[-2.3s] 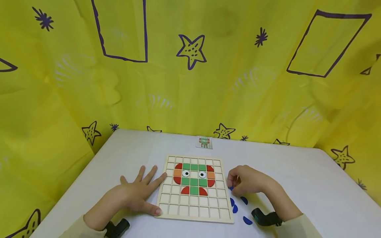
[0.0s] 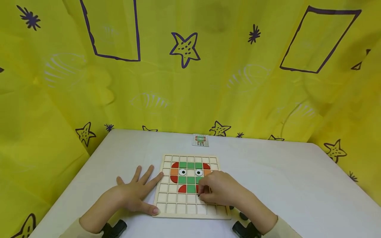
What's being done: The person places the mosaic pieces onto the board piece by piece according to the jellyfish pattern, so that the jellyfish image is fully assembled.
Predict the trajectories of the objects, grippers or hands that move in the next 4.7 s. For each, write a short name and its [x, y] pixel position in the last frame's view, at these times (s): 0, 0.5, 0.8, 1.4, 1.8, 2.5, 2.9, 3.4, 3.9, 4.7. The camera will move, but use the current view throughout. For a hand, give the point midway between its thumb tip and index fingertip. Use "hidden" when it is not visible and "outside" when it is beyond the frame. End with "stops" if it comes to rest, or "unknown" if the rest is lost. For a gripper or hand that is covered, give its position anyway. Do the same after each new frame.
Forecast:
blue semicircle mosaic piece: [241, 197] [241, 197] [241, 197] [241, 197] [237, 193] [230, 186] [226, 182] [211, 190] [201, 202] hidden
right hand: [203, 197] [220, 183] [233, 195] [237, 195] [240, 195] [234, 190] [225, 186] [212, 194] [202, 204] [202, 208]

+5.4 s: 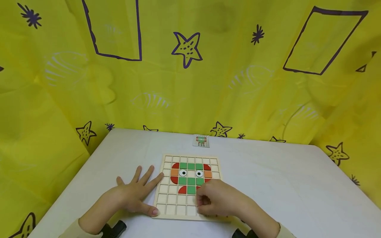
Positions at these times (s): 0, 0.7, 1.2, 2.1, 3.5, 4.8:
blue semicircle mosaic piece: [229, 200] [229, 200] [229, 200] [226, 182] [231, 177] [231, 177]
blue semicircle mosaic piece: [244, 219] [244, 219] [244, 219] [234, 189] stops
right hand: [203, 210] [222, 181] [235, 204] [232, 184] [247, 207] [200, 176]

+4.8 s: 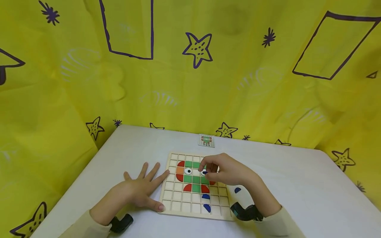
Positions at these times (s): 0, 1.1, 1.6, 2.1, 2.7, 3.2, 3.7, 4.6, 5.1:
blue semicircle mosaic piece: [204, 173] [195, 194] [193, 198] stops
blue semicircle mosaic piece: [237, 177] [237, 177] [237, 177] [237, 177] [237, 177] [232, 177] [227, 165] [202, 178] [196, 203]
right hand: [206, 175] [198, 195] [196, 197] [217, 171] [239, 178] [237, 180] [230, 168] [203, 182] [197, 202]

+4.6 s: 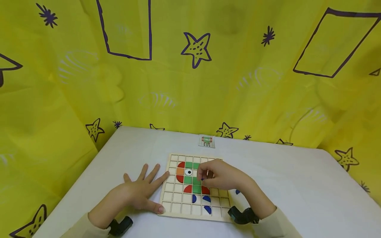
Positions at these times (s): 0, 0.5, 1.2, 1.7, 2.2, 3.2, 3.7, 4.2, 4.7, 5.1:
blue semicircle mosaic piece: [202, 179] [196, 205] [195, 212] [193, 213] [193, 212] [194, 209] stops
blue semicircle mosaic piece: [240, 182] [240, 182] [240, 182] [240, 182] [240, 182] [240, 182] [240, 182] [237, 182] [234, 175] [230, 175]
right hand: [203, 183] [198, 203] [197, 209] [194, 211] [193, 211] [231, 179] [237, 180] [235, 179] [237, 180] [233, 177]

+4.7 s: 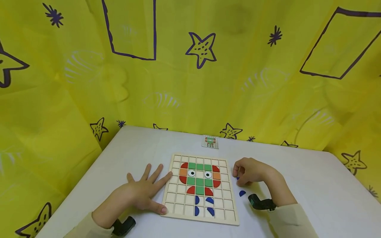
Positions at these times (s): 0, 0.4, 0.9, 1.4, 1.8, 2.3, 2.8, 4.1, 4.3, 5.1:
blue semicircle mosaic piece: [238, 177] [233, 176] [226, 175] [211, 179] [200, 186] [189, 196] [187, 200] stops
right hand: [240, 182] [236, 179] [228, 174] [214, 179] [203, 186] [192, 196] [190, 199] [234, 178] [243, 187] [237, 175]

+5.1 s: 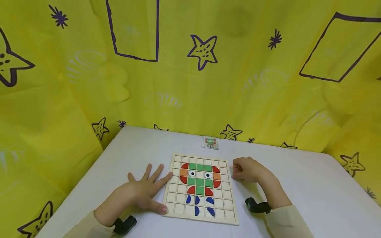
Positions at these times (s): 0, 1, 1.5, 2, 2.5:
blue semicircle mosaic piece: hidden [218, 168] [199, 190] [184, 214] [185, 211]
right hand: [237, 176] [220, 170] [202, 192] [187, 217] [189, 212]

